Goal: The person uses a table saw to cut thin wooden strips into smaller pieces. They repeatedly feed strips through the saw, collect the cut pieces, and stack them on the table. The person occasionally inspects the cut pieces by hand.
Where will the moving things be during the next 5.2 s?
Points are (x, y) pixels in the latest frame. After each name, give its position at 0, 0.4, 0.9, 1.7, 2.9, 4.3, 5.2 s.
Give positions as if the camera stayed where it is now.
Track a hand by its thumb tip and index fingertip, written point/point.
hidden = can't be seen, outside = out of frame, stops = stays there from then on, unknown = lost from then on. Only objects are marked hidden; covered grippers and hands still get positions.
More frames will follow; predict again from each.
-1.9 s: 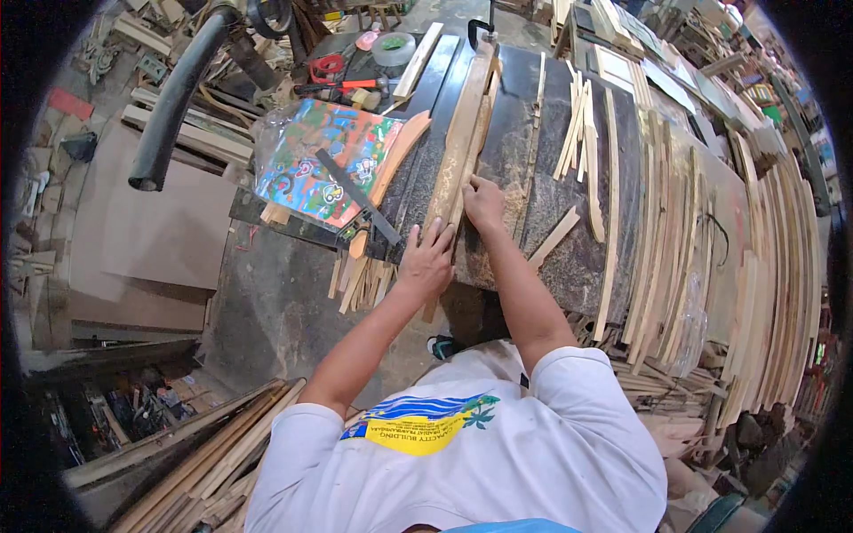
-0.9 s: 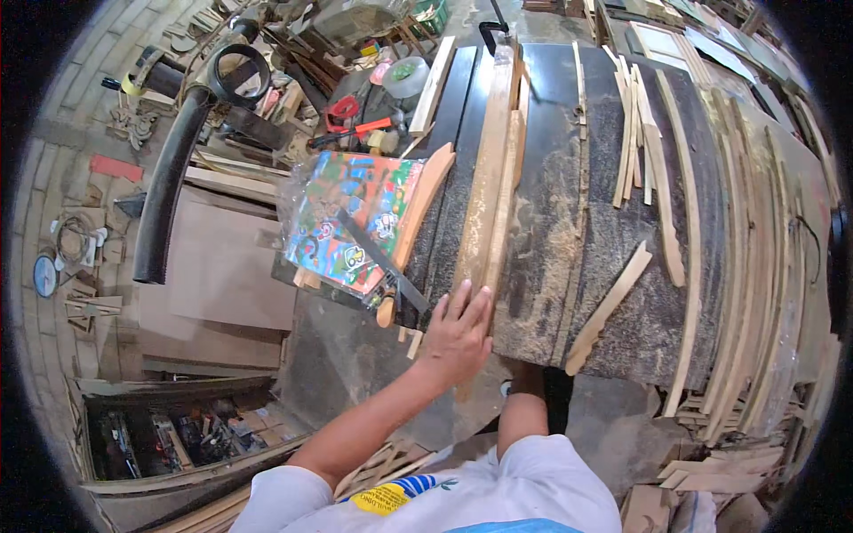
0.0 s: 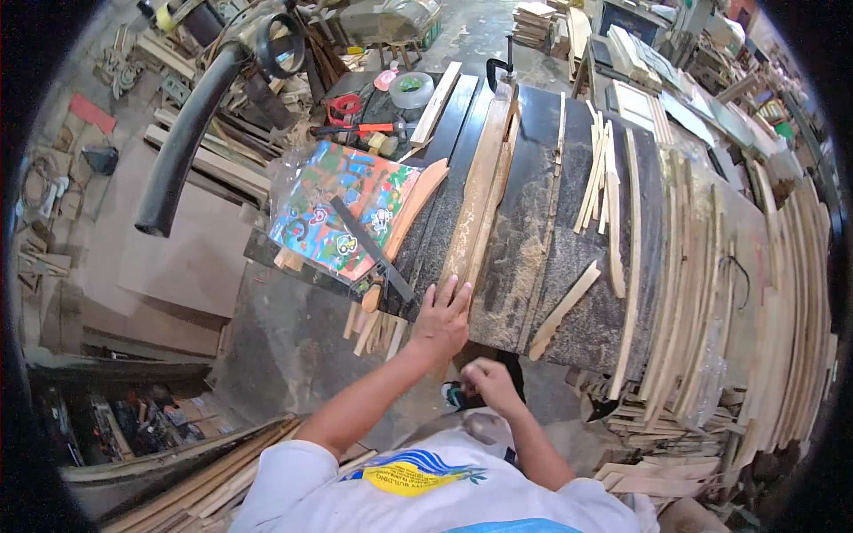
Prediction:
long thin wooden strip: (484, 237) (484, 249) (485, 242) (494, 218) (496, 194) (497, 186) (505, 155)
notched wooden push stick: (564, 309) (564, 309) (564, 309) (564, 309) (572, 298) (456, 302) (472, 255)
left hand: (464, 323)/(467, 295) (461, 339)/(463, 315) (452, 359)/(456, 341) (461, 325)/(467, 306) (557, 341)/(549, 319) (449, 349)/(447, 309) (460, 301)/(459, 261)
right hand: (471, 361)/(468, 367) (478, 269)/(486, 261) (483, 253)/(488, 250) (486, 240)/(491, 236) (489, 225)/(489, 225) (491, 225)/(493, 223) (496, 209)/(496, 211)

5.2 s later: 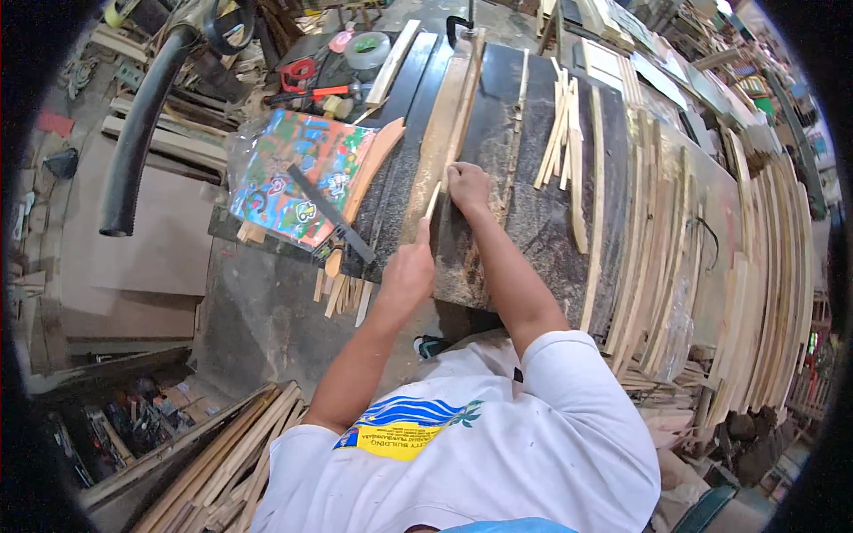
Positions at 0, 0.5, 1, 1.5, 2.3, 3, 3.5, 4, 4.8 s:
long thin wooden strip: (461, 113) (464, 106) (461, 106) (469, 82) (474, 69) (488, 46) (495, 91) (492, 104) (457, 245)
notched wooden push stick: (428, 216) (432, 215) (431, 212) (439, 176) (450, 134) (436, 106) (416, 172) (421, 201) (402, 285)
wooden push stick with curved handle: (577, 189) (569, 186) (486, 186) (493, 151) (498, 113) (505, 98) (551, 199) (553, 209) (553, 209)
left hand: (420, 260)/(417, 221) (425, 254)/(422, 220) (424, 254)/(420, 219) (433, 213)/(429, 184) (442, 159)/(442, 137) (436, 128)/(430, 100) (416, 225)/(411, 209) (439, 251)/(434, 252) (421, 337)/(415, 330)
right hand: (454, 166)/(454, 169) (562, 207)/(569, 206) (501, 211)/(501, 200) (507, 170)/(507, 165) (510, 125)/(510, 122) (513, 116)/(519, 114) (557, 222)/(567, 216) (489, 165)/(494, 171) (459, 236)/(454, 230)

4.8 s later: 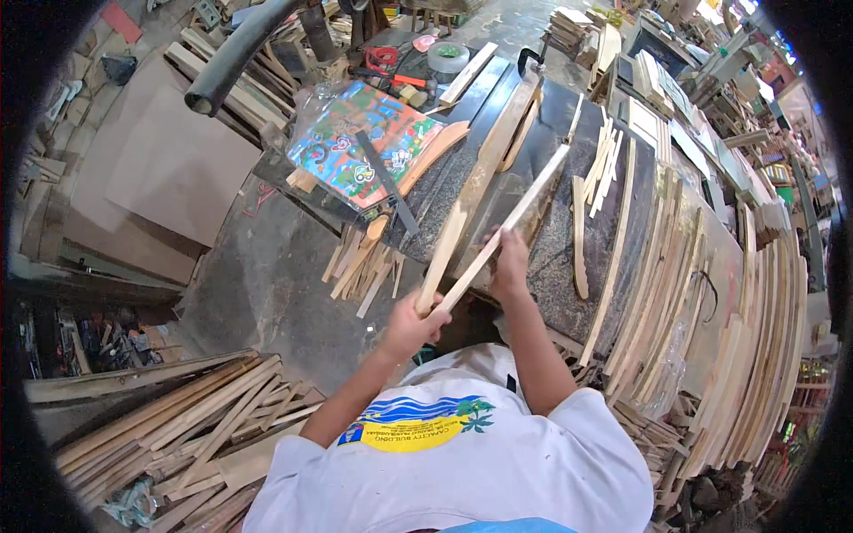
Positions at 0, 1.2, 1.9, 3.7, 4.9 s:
long thin wooden strip: (507, 227) (468, 233) (465, 237) (471, 230) (500, 183)
notched wooden push stick: (441, 259) (416, 289) (438, 270) (432, 294) (460, 245)
left hand: (447, 311)/(441, 305) (428, 327)/(401, 306) (438, 305)/(416, 284) (418, 334)/(421, 300) (443, 286)/(446, 250)
right hand: (498, 232)/(494, 227) (489, 192)/(489, 192) (489, 192)/(490, 194) (491, 188)/(493, 189) (502, 179)/(505, 180)

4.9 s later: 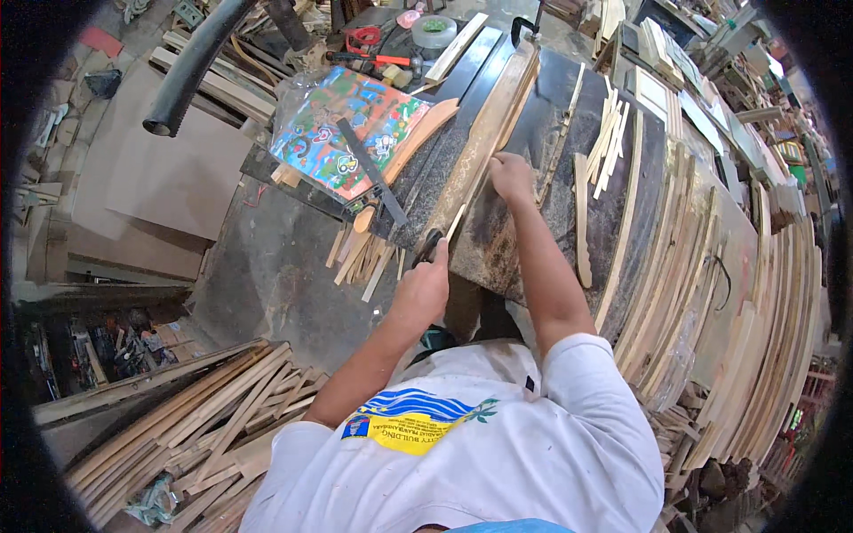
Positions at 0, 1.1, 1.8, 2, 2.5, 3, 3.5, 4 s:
long thin wooden strip: (485, 167) (494, 140) (504, 117) (512, 106) (514, 96) (524, 76) (523, 70) (532, 57)
notched wooden push stick: (448, 236) (451, 225) (463, 197) (469, 185) (475, 171) (482, 154) (487, 142) (496, 123)
wooden push stick with curved handle: (581, 220) (516, 180) (517, 178) (521, 166) (520, 169) (539, 120) (539, 105) (543, 90)
left hand: (432, 281)/(433, 242) (438, 264)/(438, 232) (450, 231)/(450, 202) (456, 217)/(456, 191) (467, 196)/(465, 178) (474, 177)/(472, 164) (478, 165)/(478, 147) (487, 144)/(485, 128)
right hand: (492, 159)/(496, 159) (525, 203)/(524, 196) (526, 196)/(524, 191) (529, 185)/(528, 180) (529, 188)/(528, 183) (545, 136)/(544, 136) (546, 118)/(545, 116) (548, 100)/(549, 98)

